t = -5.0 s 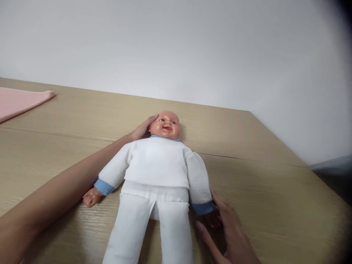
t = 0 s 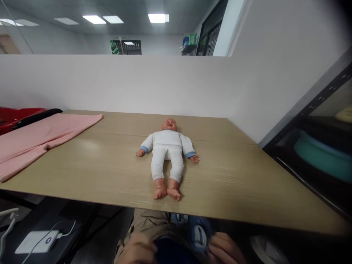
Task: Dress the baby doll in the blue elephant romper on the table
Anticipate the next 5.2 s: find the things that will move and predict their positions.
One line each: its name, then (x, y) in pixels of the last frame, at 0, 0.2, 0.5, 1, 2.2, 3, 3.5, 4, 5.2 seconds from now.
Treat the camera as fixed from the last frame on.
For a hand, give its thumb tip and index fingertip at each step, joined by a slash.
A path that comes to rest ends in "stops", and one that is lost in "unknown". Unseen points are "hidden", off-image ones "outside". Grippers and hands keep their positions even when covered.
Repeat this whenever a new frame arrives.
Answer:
blue elephant romper: (194, 230) (194, 230) (196, 234) (177, 251) (174, 214) (169, 191) stops

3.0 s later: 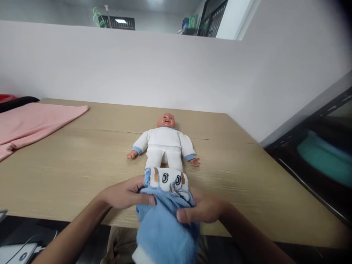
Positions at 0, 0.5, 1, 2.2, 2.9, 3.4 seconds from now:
blue elephant romper: (167, 218) (166, 215) (166, 213) (165, 202) (166, 199) (171, 183)
left hand: (158, 206)/(170, 193) (139, 220)/(162, 200) (153, 224)/(158, 215) (150, 192)/(150, 185) (149, 189)/(150, 174) (149, 177)/(150, 174)
right hand: (174, 224)/(156, 202) (179, 213)/(161, 198) unknown

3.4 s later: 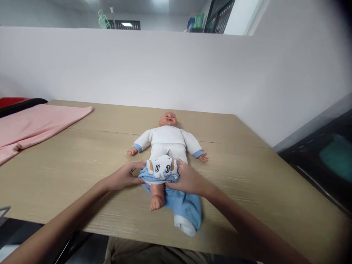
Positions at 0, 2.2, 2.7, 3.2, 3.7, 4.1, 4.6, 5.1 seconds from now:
blue elephant romper: (173, 191) (182, 188) (176, 183) (176, 183) (180, 198) (182, 205) (178, 199) (175, 190)
left hand: (150, 183)/(150, 179) (177, 181)/(175, 184) (173, 174)/(173, 179) (172, 169)/(176, 174) (184, 190)/(185, 181) (177, 200)/(176, 185) (182, 195)/(184, 175) (175, 189)/(180, 178)
right hand: (164, 184)/(160, 177) (202, 202)/(183, 197) (194, 176)/(201, 192) (187, 174)/(180, 168) (186, 203)/(182, 194) (199, 206)/(197, 197) (191, 199)/(195, 188) (193, 193)/(193, 182)

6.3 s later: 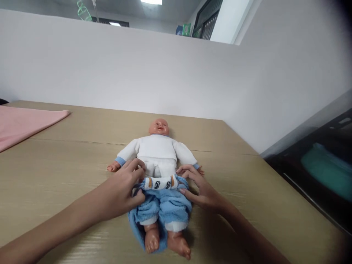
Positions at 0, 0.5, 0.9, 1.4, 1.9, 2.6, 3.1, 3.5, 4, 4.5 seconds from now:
baby doll in white top: (157, 157) (157, 157) (157, 157) (157, 157) (160, 159) (162, 161) (162, 162) (163, 164) (164, 160) (162, 163)
blue elephant romper: (162, 203) (161, 194) (161, 200) (161, 190) (160, 180) (162, 179) (162, 178) (163, 185) (163, 180) (161, 184)
left hand: (138, 192)/(141, 187) (140, 180)/(139, 174) (131, 196)/(144, 186) (138, 170)/(139, 167) unknown
right hand: (179, 188)/(180, 185) (176, 172)/(177, 173) (176, 177)/(171, 171) (177, 175)/(177, 173) (175, 154)/(176, 154) (180, 158)/(178, 159) (182, 155)/(179, 152) (181, 159)/(180, 162) (173, 154)/(174, 150) (184, 157)/(180, 159)

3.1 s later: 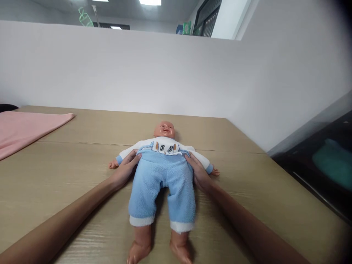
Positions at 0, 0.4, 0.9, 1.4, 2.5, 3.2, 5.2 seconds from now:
left hand: (142, 154)/(145, 154) (142, 154)/(147, 154) (151, 148)/(152, 152) (143, 154)/(142, 157) (142, 151)/(143, 154) (140, 160)/(142, 158) unknown
right hand: (183, 154)/(181, 152) (182, 158)/(182, 161) (174, 154)/(175, 150) (186, 156)/(182, 158) (169, 142)/(164, 139) (141, 142)/(131, 138) (159, 140)/(164, 144)

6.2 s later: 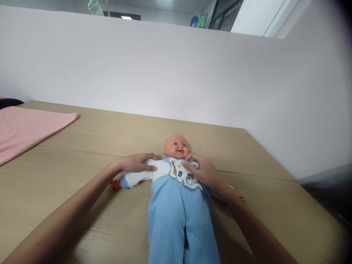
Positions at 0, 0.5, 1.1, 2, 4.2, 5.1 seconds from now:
blue elephant romper: (180, 210) (181, 212) (179, 219) (182, 220) (181, 214) (180, 219)
left hand: (157, 169)/(159, 163) (135, 185)/(143, 165) (204, 180)/(201, 175) (218, 183)/(209, 179) (193, 165)/(197, 165) (191, 166)/(196, 167)
right hand: (183, 161)/(185, 164) (211, 184)/(209, 181) (232, 199)/(233, 187) (212, 199)/(204, 186) (204, 163)/(197, 166) (236, 201)/(225, 179)

